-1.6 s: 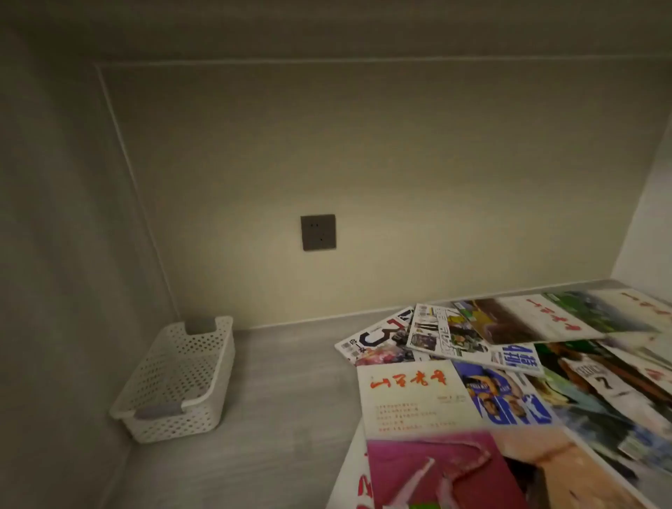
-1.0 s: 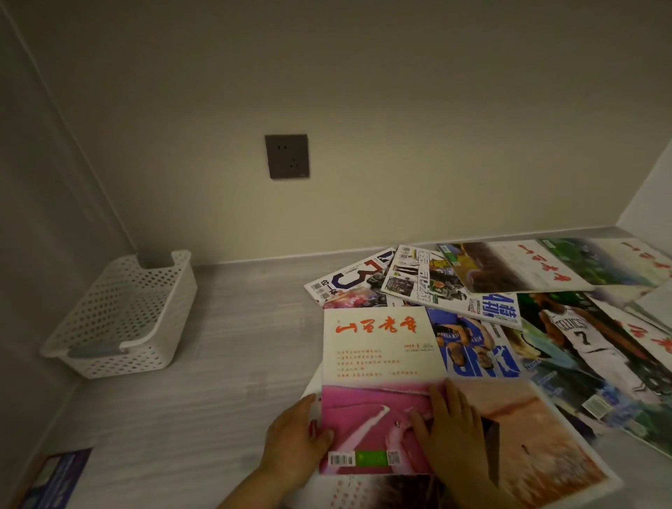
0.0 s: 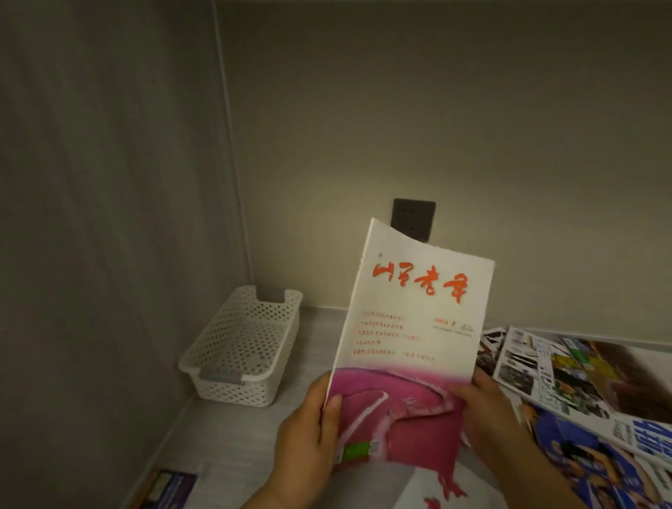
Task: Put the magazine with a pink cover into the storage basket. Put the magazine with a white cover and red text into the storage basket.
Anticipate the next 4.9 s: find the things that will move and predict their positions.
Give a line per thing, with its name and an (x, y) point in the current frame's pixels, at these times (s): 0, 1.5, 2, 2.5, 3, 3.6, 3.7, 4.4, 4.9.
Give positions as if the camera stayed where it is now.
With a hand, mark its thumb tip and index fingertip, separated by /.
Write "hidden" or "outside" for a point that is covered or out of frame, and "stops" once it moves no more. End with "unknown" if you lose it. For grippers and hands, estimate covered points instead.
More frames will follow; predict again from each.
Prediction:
magazine with pink and cream cover: (410, 352) (220, 289) (208, 287) (194, 287) stops
white magazine with red text and dark landscape: (446, 493) (446, 493) (446, 493) (446, 493) outside outside outside (411, 425) (299, 288)
left hand: (337, 387)/(348, 364) (182, 351)/(179, 326) (197, 358)/(188, 318) (275, 407)/(286, 397) outside/(397, 476) outside outside (345, 437)/(353, 429) (219, 316)/(228, 297)
right hand: (443, 397)/(433, 368) (194, 291)/(225, 267) (189, 307)/(207, 285) (340, 350)/(332, 347) outside/(519, 465) outside/(520, 467) outside/(519, 461) (472, 384)/(468, 379) (347, 266)/(345, 262)

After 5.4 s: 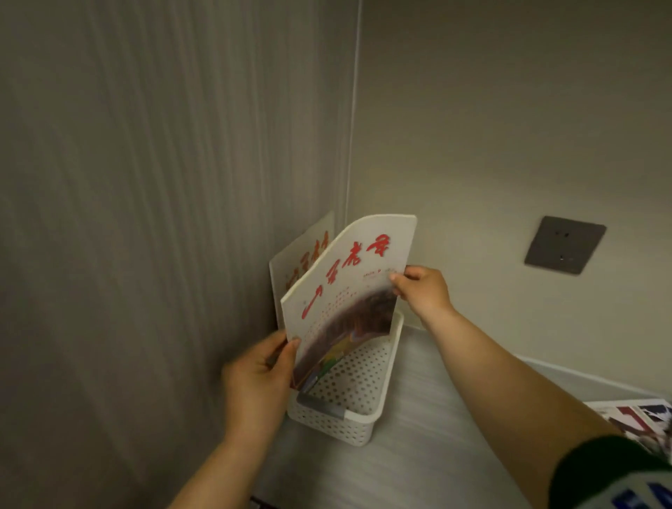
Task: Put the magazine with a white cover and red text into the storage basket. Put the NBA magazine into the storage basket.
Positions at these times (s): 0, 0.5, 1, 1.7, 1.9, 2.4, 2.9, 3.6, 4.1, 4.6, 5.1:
white magazine with red text and dark landscape: (346, 299) (326, 305) (302, 299) (281, 293) stops
white NBA magazine with yellow and green players: outside outside outside outside outside outside outside outside outside outside (610, 472)
left hand: (292, 341)/(297, 327) (293, 327)/(295, 316) (300, 363)/(292, 318) (412, 458)/(432, 457) outside outside outside outside outside/(629, 507) outside (599, 488)/(624, 498)
right hand: (389, 274)/(384, 280) (330, 290)/(363, 266) (295, 299)/(315, 277) (479, 428)/(472, 421) outside outside outside outside outside outside outside

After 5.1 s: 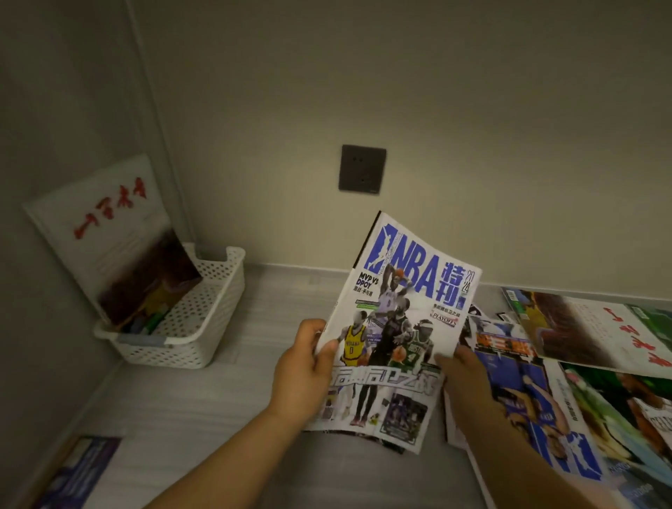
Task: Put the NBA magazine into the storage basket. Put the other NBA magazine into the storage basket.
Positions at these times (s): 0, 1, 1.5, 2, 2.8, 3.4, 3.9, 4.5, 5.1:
white NBA magazine with yellow and green players: (388, 334) (193, 225) (192, 252) (167, 260) (163, 253) (147, 257) stops
NBA magazine with three players in blue jerseys: (520, 394) (520, 394) (520, 394) (520, 394) (520, 394) (520, 394) (498, 383) (488, 381) (479, 373)
left hand: (334, 336)/(337, 335) (85, 272)/(69, 276) (108, 297)/(93, 300) (108, 298)/(104, 302) (115, 316)/(116, 285) (211, 360)/(225, 357) (371, 430)/(372, 409) (471, 400)/(469, 393) (457, 408)/(458, 400)
right hand: (435, 357)/(434, 347) (206, 193)/(204, 195) (199, 221)/(197, 219) (141, 247)/(173, 226) (108, 243)/(138, 230) (277, 303)/(273, 298) (503, 408)/(518, 387) (538, 434)/(557, 408) (539, 432)/(567, 410)

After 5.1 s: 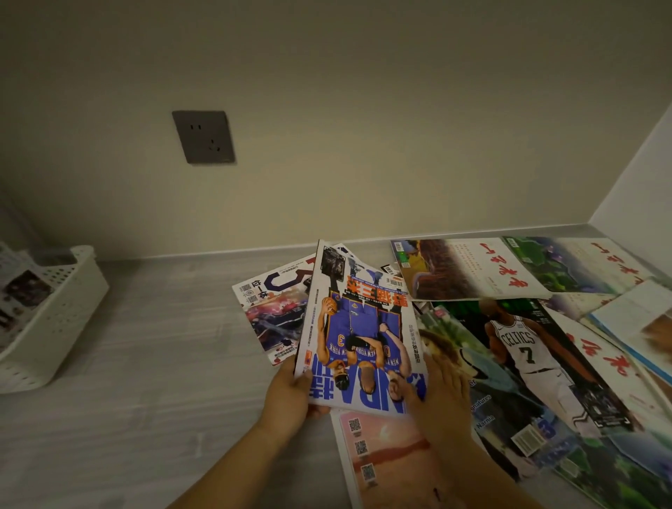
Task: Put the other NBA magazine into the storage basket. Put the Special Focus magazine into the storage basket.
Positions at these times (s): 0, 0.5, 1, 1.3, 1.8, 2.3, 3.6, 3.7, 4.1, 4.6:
NBA magazine with three players in blue jerseys: (362, 327) (289, 303) (96, 292) outside outside outside outside outside stops
left hand: (309, 368)/(315, 360) (222, 365)/(227, 353) (9, 342)/outside outside outside outside outside outside (80, 388)/(94, 375) (247, 394)/(252, 373)
right hand: (398, 372)/(428, 346) (352, 321)/(348, 312) (186, 278)/(178, 272) (56, 229)/(44, 219) outside outside outside outside (137, 315)/(132, 315) (367, 371)/(379, 344)

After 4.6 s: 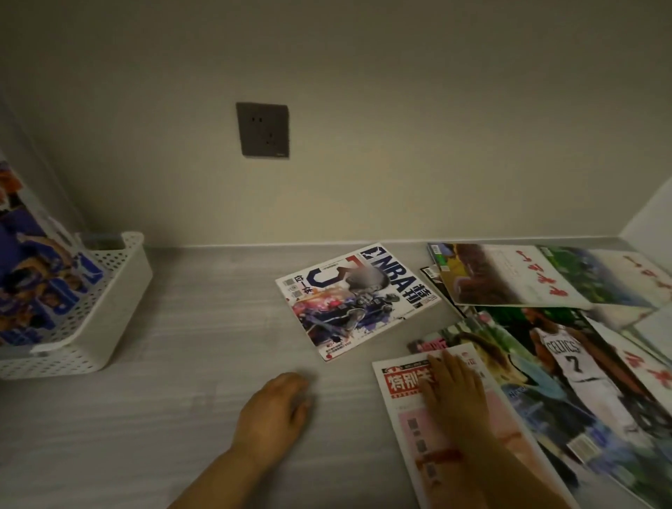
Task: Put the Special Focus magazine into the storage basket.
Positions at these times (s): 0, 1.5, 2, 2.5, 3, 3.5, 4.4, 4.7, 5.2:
Special Focus magazine with peach cover: (467, 446) (331, 344) (114, 305) outside (38, 264) outside (44, 266) stops
left hand: (313, 389)/(314, 369) (280, 323)/(283, 314) (75, 332)/(61, 315) outside outside outside outside outside outside
right hand: (421, 372)/(430, 346) (387, 306)/(383, 300) (192, 248)/(180, 233) (58, 153)/(27, 141) (84, 220)/(79, 215) outside (9, 215)/(34, 189) outside/(21, 189) outside/(16, 205)

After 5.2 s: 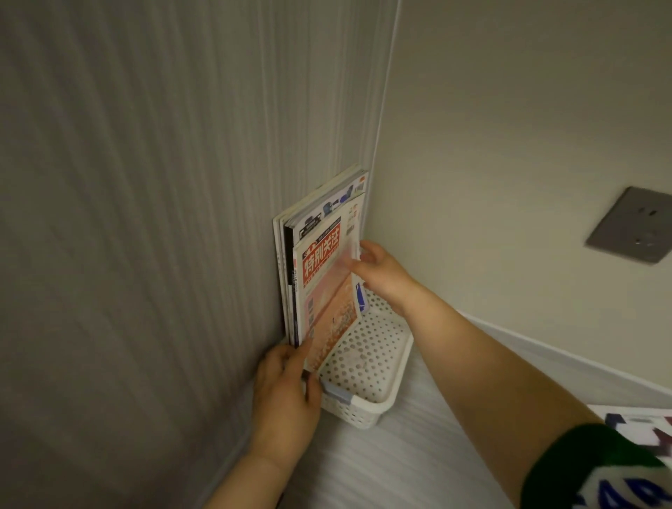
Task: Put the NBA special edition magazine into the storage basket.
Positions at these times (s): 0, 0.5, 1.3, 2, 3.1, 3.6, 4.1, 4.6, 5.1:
Special Focus magazine with peach cover: (330, 285) (309, 278) (309, 278) (309, 278) (309, 278) (309, 278) (309, 278) hidden hidden
NBA special edition magazine with large number 3: (638, 428) (638, 428) (638, 428) (539, 443) (540, 425) (489, 371) (400, 273) (371, 235) (362, 274)
left hand: (308, 375)/(308, 336) (440, 454)/(451, 451) outside (617, 473)/(570, 396) outside outside (367, 377)/(370, 377) (305, 325)/(303, 337) (302, 343)/(300, 347)
right hand: (341, 257)/(357, 239) (532, 398)/(515, 382) outside outside outside outside (555, 298)/(557, 286) (441, 212)/(437, 199) (389, 245)/(397, 234)

